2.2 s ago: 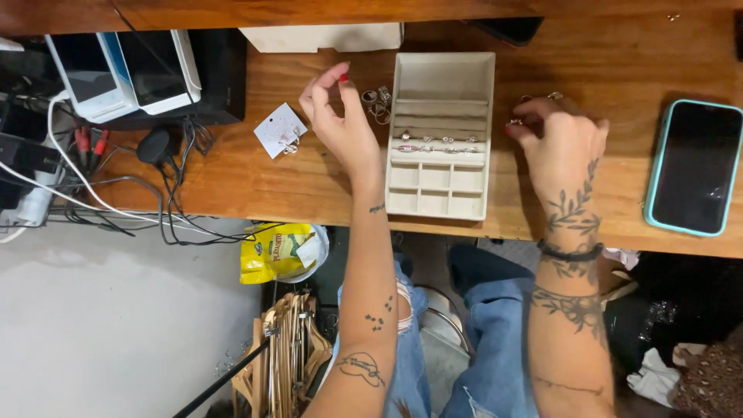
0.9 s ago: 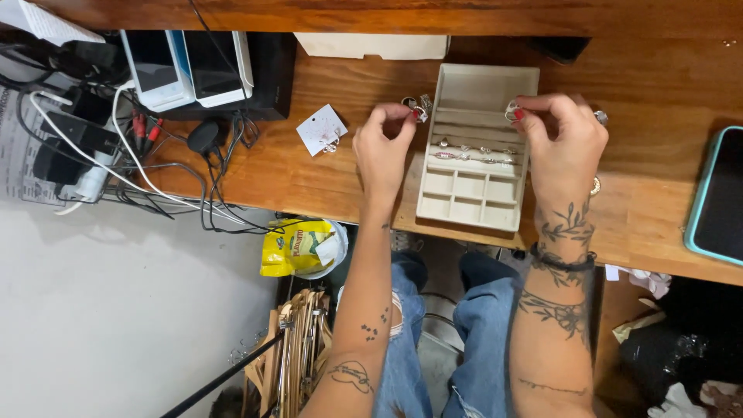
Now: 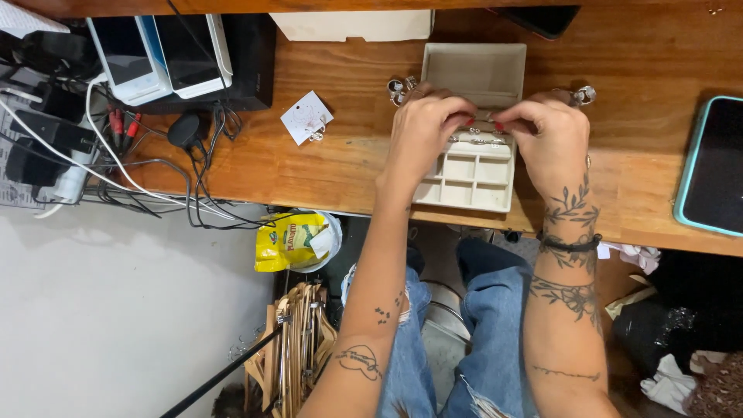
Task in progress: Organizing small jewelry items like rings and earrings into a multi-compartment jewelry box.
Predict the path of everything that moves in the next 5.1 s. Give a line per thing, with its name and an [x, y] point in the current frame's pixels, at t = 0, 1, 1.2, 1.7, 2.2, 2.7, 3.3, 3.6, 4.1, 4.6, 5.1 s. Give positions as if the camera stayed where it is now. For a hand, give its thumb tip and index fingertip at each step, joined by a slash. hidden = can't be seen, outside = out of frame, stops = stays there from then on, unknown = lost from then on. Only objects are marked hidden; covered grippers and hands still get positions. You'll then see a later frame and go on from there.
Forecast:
small silver ring: [397, 98] [397, 98] [397, 98] [404, 95] [395, 92] [423, 103] [436, 113] [431, 108] [430, 111] stops
slim ring with small stone: [556, 97] [556, 97] [556, 97] [556, 97] hidden hidden [526, 115] [533, 105] [458, 110] [445, 114] [444, 114]
left hand: [468, 119]/[476, 115] [400, 89]/[412, 71] [386, 104]/[382, 99] [409, 103]/[394, 101] [401, 97]/[398, 89] [427, 107]/[426, 102] [437, 119]/[432, 106] [431, 111]/[430, 105] [427, 116]/[427, 110] [425, 118]/[430, 117] [423, 121]/[428, 116]
right hand: [504, 123]/[495, 114] [534, 93]/[530, 80] [587, 75]/[578, 61] [644, 80]/[647, 93] [545, 103]/[556, 91] [541, 106]/[557, 96] [533, 103]/[540, 96] [541, 91]/[549, 86] [461, 103]/[456, 97] [454, 112]/[448, 109] [452, 111]/[444, 107]

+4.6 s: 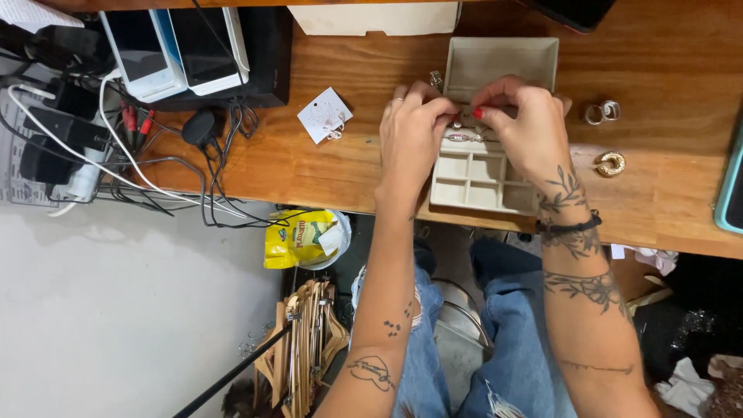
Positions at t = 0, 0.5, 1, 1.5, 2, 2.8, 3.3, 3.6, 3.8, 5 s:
wide ornate silver ring: [437, 79] [437, 79] [437, 79] [441, 77] [446, 75] [462, 104] hidden hidden hidden [457, 99]
chunky silver ring: [609, 110] [609, 110] [609, 110] [609, 110] [621, 109] [483, 101] [482, 106] [477, 107] [476, 106] [486, 101]
left hand: [449, 116]/[455, 115] [447, 119]/[452, 114] [437, 102]/[443, 94] [436, 82]/[430, 74] [444, 86]/[446, 59] [453, 104]/[473, 96] [445, 111]/[471, 98] [449, 111]/[469, 94] [449, 111]/[464, 97] [375, 89]/[378, 71]
right hand: [481, 110]/[474, 107] [479, 109]/[470, 104] [580, 50]/[575, 42] [644, 106]/[626, 83] [612, 114]/[608, 96] [487, 99]/[477, 90] [490, 102]/[476, 104] [485, 103]/[473, 104] [489, 101]/[474, 99] [650, 65]/[637, 50]

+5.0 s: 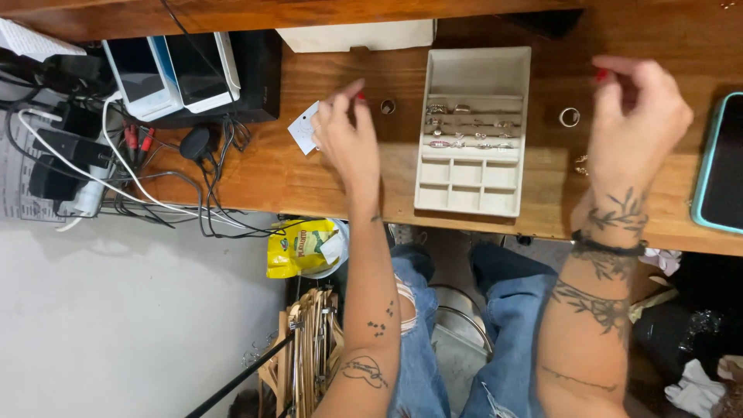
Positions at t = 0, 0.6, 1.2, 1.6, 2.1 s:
silver ring with dark stone: [388, 107] [393, 106] [434, 87] [460, 106] [469, 110]
silver band ring: [569, 117] [570, 117] [563, 110] [558, 106] [514, 112]
left hand: [358, 102]/[360, 85] [398, 109]/[392, 98] [437, 95]/[434, 72] [453, 100]/[446, 96] [481, 112]/[476, 100]
right hand: [614, 71]/[600, 58] [559, 119]/[583, 95] [566, 118]/[570, 106] [556, 108]/[558, 102] [516, 108]/[519, 94]

